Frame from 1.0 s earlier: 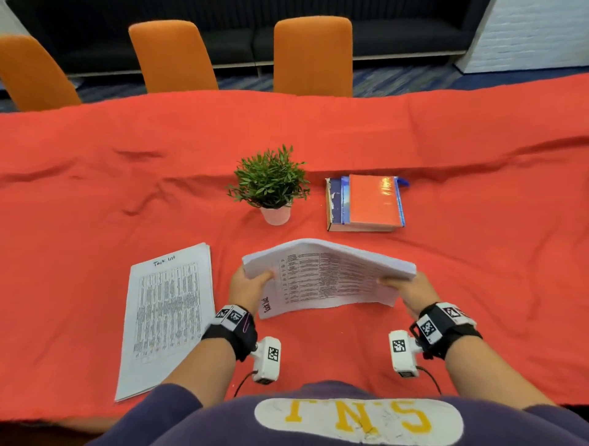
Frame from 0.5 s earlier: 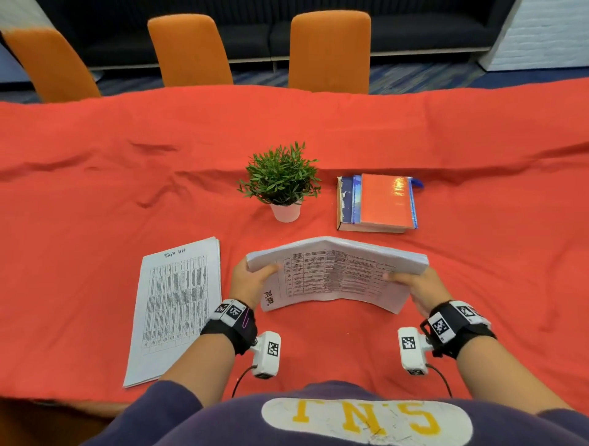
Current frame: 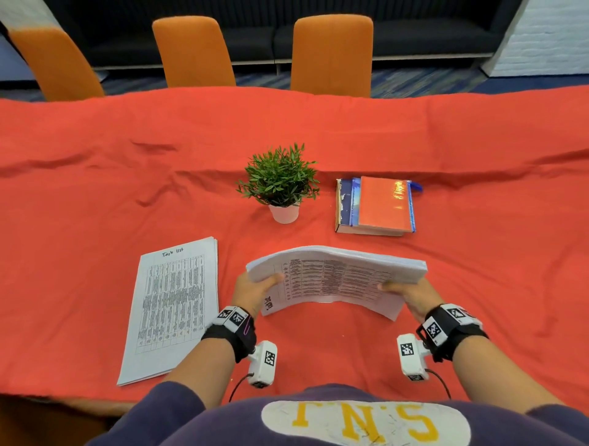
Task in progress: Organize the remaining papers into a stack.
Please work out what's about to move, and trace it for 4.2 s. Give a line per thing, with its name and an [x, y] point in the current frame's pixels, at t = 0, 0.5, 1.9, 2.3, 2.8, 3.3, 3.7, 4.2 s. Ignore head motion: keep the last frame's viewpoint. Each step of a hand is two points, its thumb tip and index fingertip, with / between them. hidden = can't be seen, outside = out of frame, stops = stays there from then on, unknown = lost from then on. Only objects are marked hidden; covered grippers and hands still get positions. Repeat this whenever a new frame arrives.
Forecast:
stack of printed task list papers: [335, 279] [317, 264] [175, 303] [181, 303] [292, 259] [355, 253] [358, 255] [360, 210]
left hand: [284, 276]/[279, 266] [291, 246]/[293, 233] [133, 305]/[134, 304] [146, 298]/[150, 295] [256, 249]/[258, 238] [319, 245]/[310, 225] [329, 246]/[326, 234] [328, 208]/[316, 197]
right hand: [377, 291]/[377, 271] [333, 253]/[336, 248] [211, 293]/[214, 286] [204, 298]/[212, 289] [319, 268]/[322, 252] [373, 263]/[379, 245] [375, 269]/[378, 252] [422, 257]/[415, 245]

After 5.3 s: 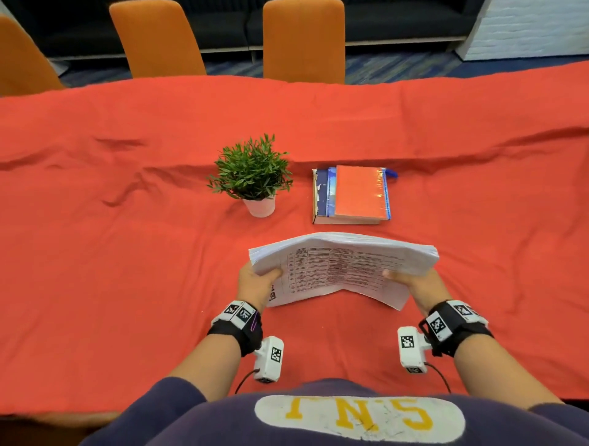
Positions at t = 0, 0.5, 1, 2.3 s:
stack of printed task list papers: [341, 268] [341, 266] [340, 264] [337, 286]
left hand: [280, 273]/[277, 258] [291, 275]/[281, 260] [292, 254]/[291, 245] [295, 271]/[294, 270]
right hand: [381, 274]/[388, 257] [379, 284]/[385, 261] [396, 235]/[442, 194] [356, 271]/[361, 269]

